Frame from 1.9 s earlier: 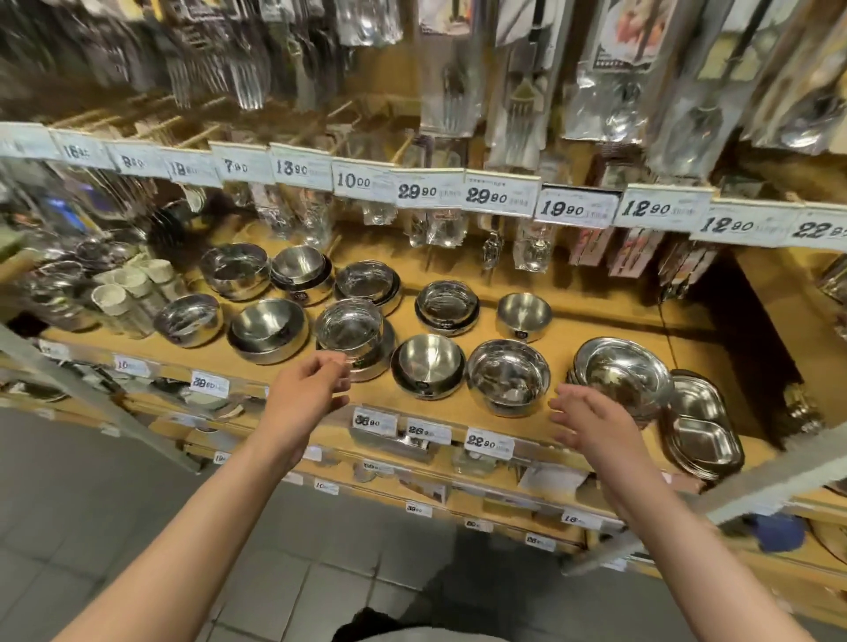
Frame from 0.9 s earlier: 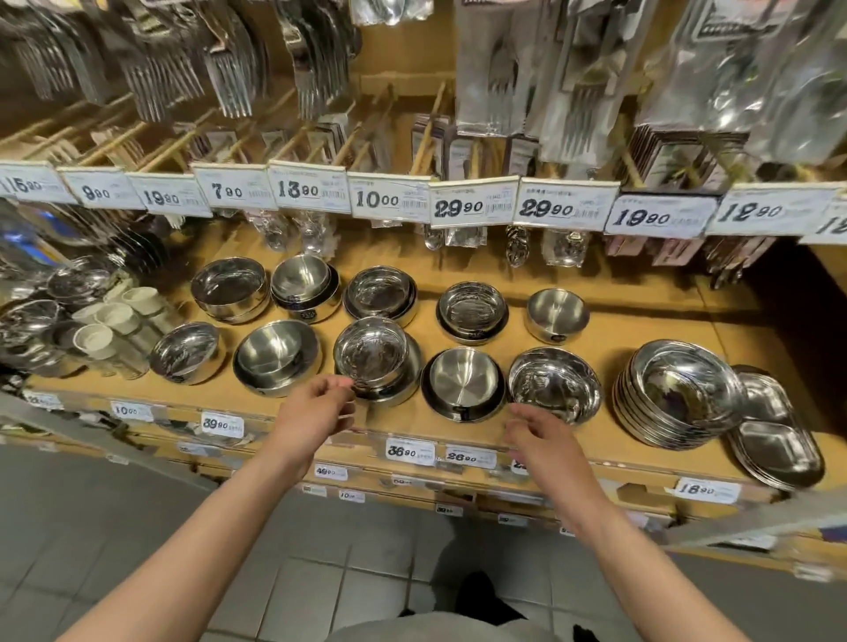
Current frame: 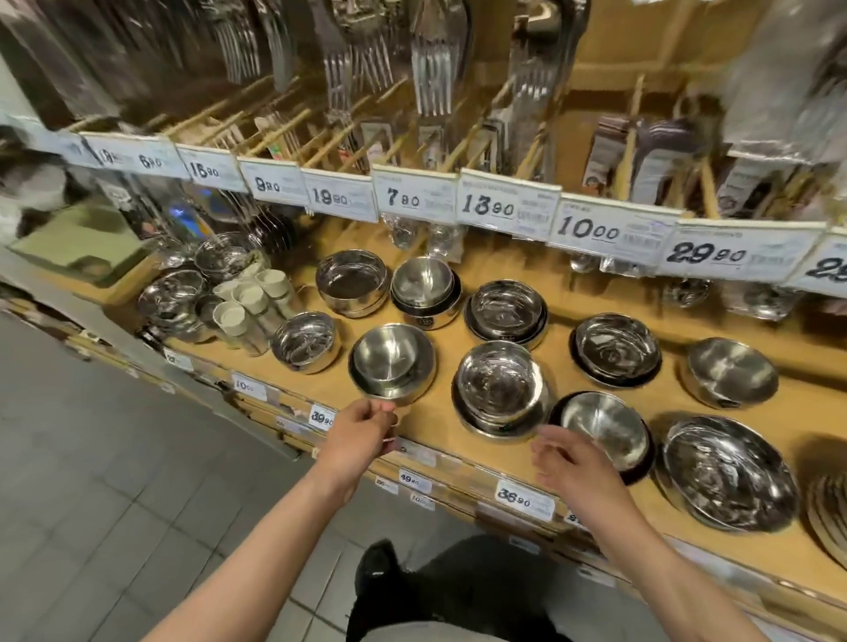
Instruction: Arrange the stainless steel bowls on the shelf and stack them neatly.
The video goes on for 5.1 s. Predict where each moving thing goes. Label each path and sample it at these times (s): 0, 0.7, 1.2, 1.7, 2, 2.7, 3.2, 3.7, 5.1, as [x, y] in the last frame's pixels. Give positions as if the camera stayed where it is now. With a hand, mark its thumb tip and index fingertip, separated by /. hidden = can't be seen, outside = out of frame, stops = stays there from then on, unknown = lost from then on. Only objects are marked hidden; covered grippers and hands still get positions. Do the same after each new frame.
shiny steel bowl in plastic film: [306, 342] [306, 342] [306, 342] [308, 339] [309, 337] [276, 307] [266, 306] [311, 302] [408, 375]
small brushed steel bowl: [386, 353] [386, 353] [385, 351] [393, 353] [411, 369] [402, 363] [363, 342] [401, 369] [488, 433]
large brushed steel bowl: [396, 373] [396, 373] [396, 373] [396, 373] [396, 373] [377, 359] [334, 350] [330, 361] [321, 344]
left hand: [386, 410]/[397, 410] [288, 355]/[294, 356] [272, 350]/[269, 347] [288, 359]/[290, 357] [293, 356]/[293, 355] [257, 327]/[267, 325] [248, 326]/[255, 323] [292, 327]/[299, 327] [385, 385]/[389, 381]
right hand: [536, 442]/[530, 426] [400, 389]/[398, 379] [389, 367]/[405, 369] [400, 371]/[411, 359] [415, 388]/[421, 379] [400, 378]/[413, 371] [357, 359]/[356, 350] [394, 390]/[406, 385] [477, 468]/[482, 459]

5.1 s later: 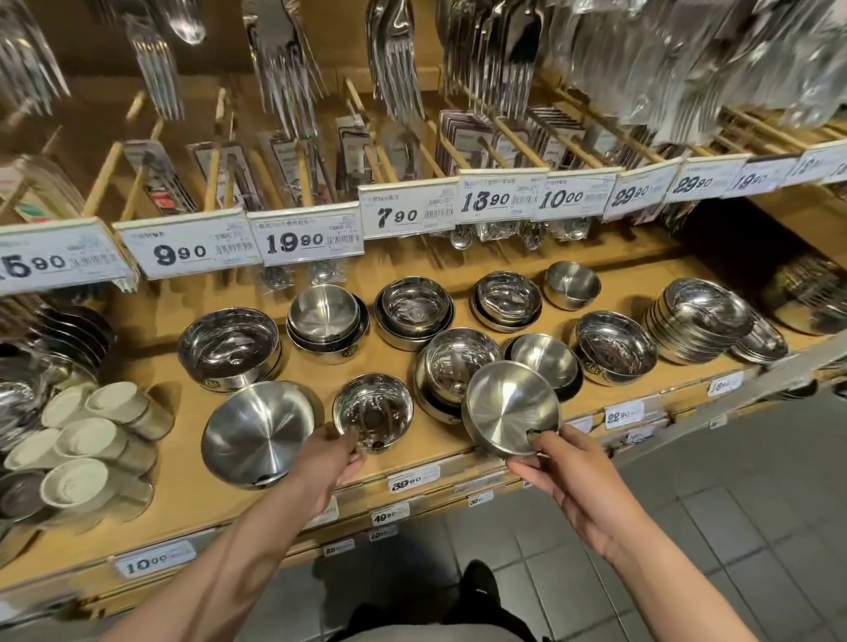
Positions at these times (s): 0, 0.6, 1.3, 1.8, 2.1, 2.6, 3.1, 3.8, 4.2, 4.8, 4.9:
small brushed steel bowl: [511, 406] [500, 402] [596, 404] [680, 397] [706, 400] [701, 399] [663, 393] [567, 377] [602, 388] stops
small brushed steel bowl: [544, 361] [544, 361] [544, 361] [544, 361] [544, 361] [545, 368] [541, 364] [535, 368] [559, 365] [594, 353] [576, 352]
wide-rimmed polished steel bowl: [566, 387] [566, 387] [566, 387] [566, 387] [564, 385] [556, 375] [555, 360] [553, 349] [576, 347] [667, 335] [679, 334]
left hand: [358, 434]/[351, 429] [353, 455]/[357, 452] [440, 419]/[443, 409] [551, 400]/[556, 397] [548, 383]/[551, 399] [556, 373]/[529, 395] [546, 384]/[532, 400] [522, 384]/[528, 403] [545, 376]/[550, 392] [573, 361]/[567, 356] [563, 369]/[552, 363]
right hand: [525, 439]/[517, 430] [515, 431]/[508, 421] [597, 441]/[595, 423] [681, 430]/[676, 392] [711, 431]/[701, 403] [708, 428]/[695, 396] [671, 420]/[657, 393] [553, 396]/[555, 388] [608, 347]/[592, 355] [686, 341]/[683, 326] [701, 343]/[700, 326]

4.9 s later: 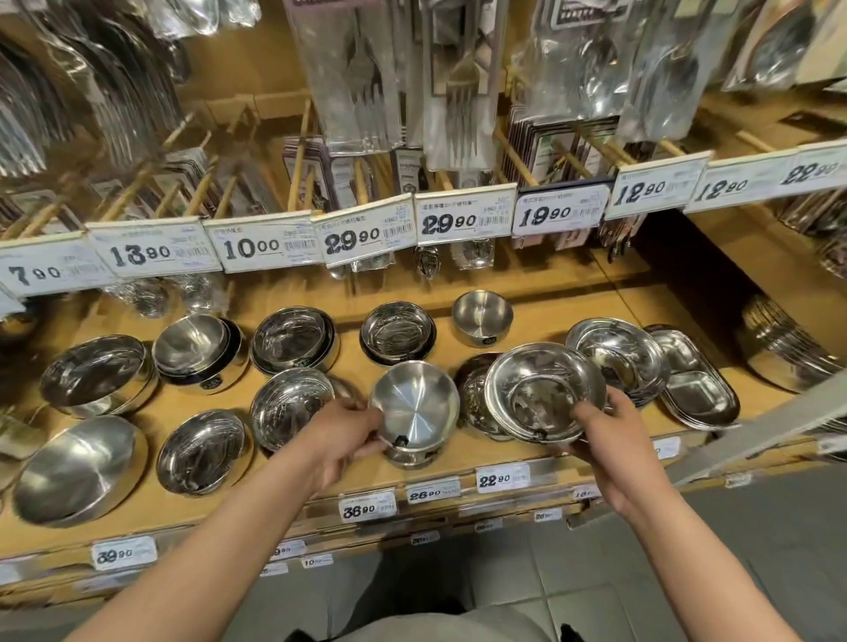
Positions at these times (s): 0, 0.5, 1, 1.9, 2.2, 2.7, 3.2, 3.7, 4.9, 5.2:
wide-rimmed polished steel bowl: [544, 392] [548, 403] [552, 422] [618, 350] [611, 352] [612, 353] stops
left hand: [387, 426]/[385, 416] [392, 424]/[387, 434] [461, 409]/[457, 426] [588, 362]/[582, 358] [578, 362]/[569, 366] [570, 360]/[565, 355] [490, 408]/[500, 417] [376, 430]/[383, 437] [392, 452]/[393, 424] [378, 445]/[379, 417]
right hand: [570, 406]/[571, 384] [574, 415]/[569, 400] [586, 438]/[578, 421] [672, 356]/[688, 354] [661, 366]/[666, 363] [652, 369]/[667, 352] [601, 399]/[594, 382] [452, 437]/[452, 429] [449, 407]/[447, 420] [442, 413]/[444, 417]

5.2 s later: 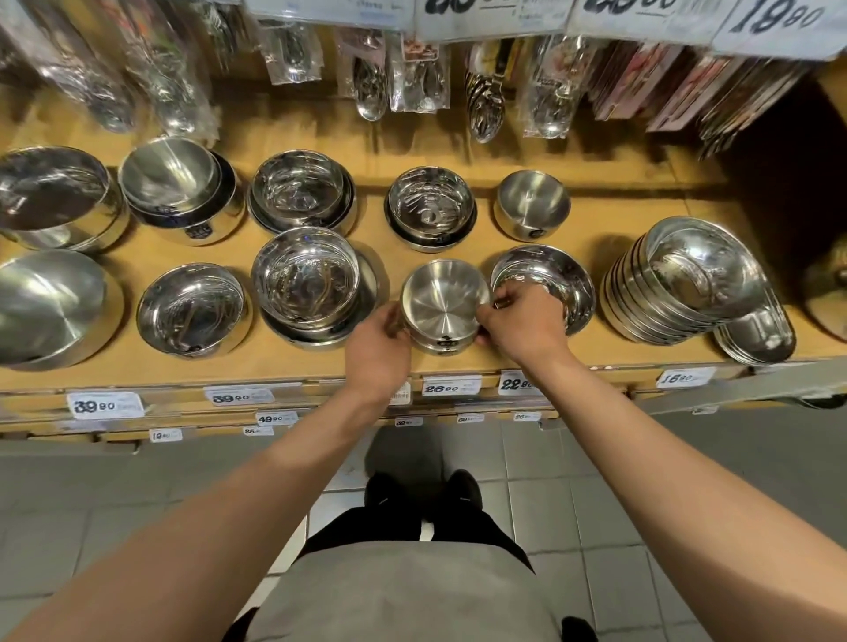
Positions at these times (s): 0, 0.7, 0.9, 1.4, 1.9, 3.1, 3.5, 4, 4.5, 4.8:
small brushed steel bowl: [445, 302] [444, 300] [443, 300] [444, 298] [442, 296] [424, 301] stops
wide shiny steel bowl in plastic film: [545, 285] [545, 285] [545, 285] [536, 294] [543, 304] [536, 297] stops
shiny steel bowl in plastic film: [306, 278] [306, 278] [306, 278] [306, 278] [306, 278] [306, 278] [310, 278] [266, 256] [157, 282] [172, 295]
left hand: [401, 332]/[403, 302] [405, 306]/[396, 295] [405, 306]/[394, 296] [422, 326]/[410, 325] [424, 316]/[422, 322] [254, 345]/[260, 337] [140, 338]/[145, 333] [150, 337]/[150, 333] [106, 298]/[90, 292] [129, 316]/[116, 311]
right hand: [480, 307]/[482, 313] [474, 301]/[486, 284] [482, 294]/[491, 305] [557, 324]/[560, 322] [561, 337]/[571, 323] [453, 281]/[443, 264] [340, 272]/[361, 272] [320, 273]/[301, 276] [213, 281]/[206, 272] [216, 288]/[212, 282]

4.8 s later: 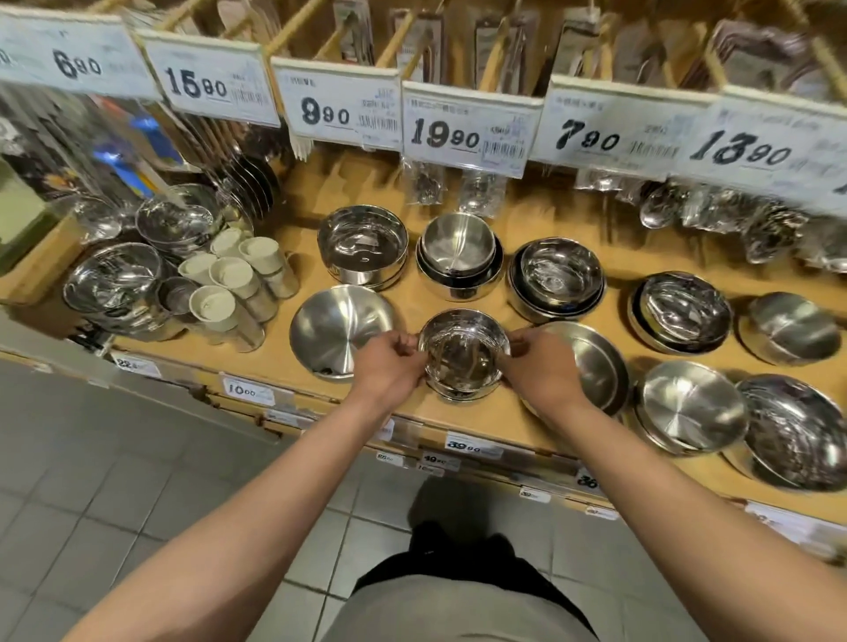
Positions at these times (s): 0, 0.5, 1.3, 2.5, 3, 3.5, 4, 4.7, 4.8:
small brushed steel bowl: [582, 367] [582, 367] [582, 367] [641, 371] [814, 403] [800, 415] [770, 416] [748, 408] [747, 408]
left hand: [422, 359]/[423, 355] [420, 355]/[423, 346] [450, 357]/[465, 352] [572, 364]/[557, 337] [686, 368]/[668, 359] [664, 370]/[652, 393] [638, 370]/[647, 373] [642, 375]/[641, 386] [644, 377]/[647, 385]
right hand: [497, 352]/[490, 344] [499, 356]/[495, 349] [629, 426]/[625, 409] [723, 449]/[730, 426] [759, 391]/[761, 381] [742, 403]/[766, 421] [726, 389]/[739, 420] [724, 396]/[725, 401] [722, 396]/[725, 398]

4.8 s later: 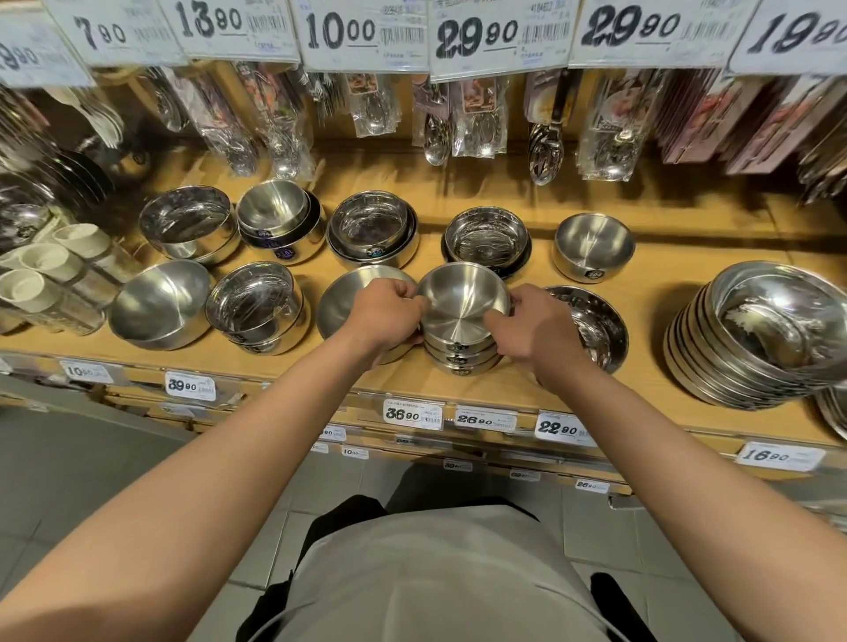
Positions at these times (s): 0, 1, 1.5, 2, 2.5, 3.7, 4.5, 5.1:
small brushed steel bowl: [462, 303] [463, 307] [464, 320] stops
large brushed steel bowl: [357, 304] [357, 304] [357, 304] [369, 310] [347, 294] [113, 275] [142, 289] [137, 293]
left hand: [421, 301]/[421, 308] [419, 304]/[422, 311] [401, 298]/[401, 318] [347, 336]/[336, 337] [322, 328]/[321, 323] [100, 292]/[93, 289] [110, 313]/[123, 299] [109, 300]/[120, 294]
right hand: [482, 306]/[496, 310] [490, 308]/[493, 303] [499, 299]/[503, 304] [477, 320]/[468, 310] [433, 335]/[418, 316] [158, 280]/[185, 267] [174, 305]/[215, 272] [175, 301]/[206, 285]

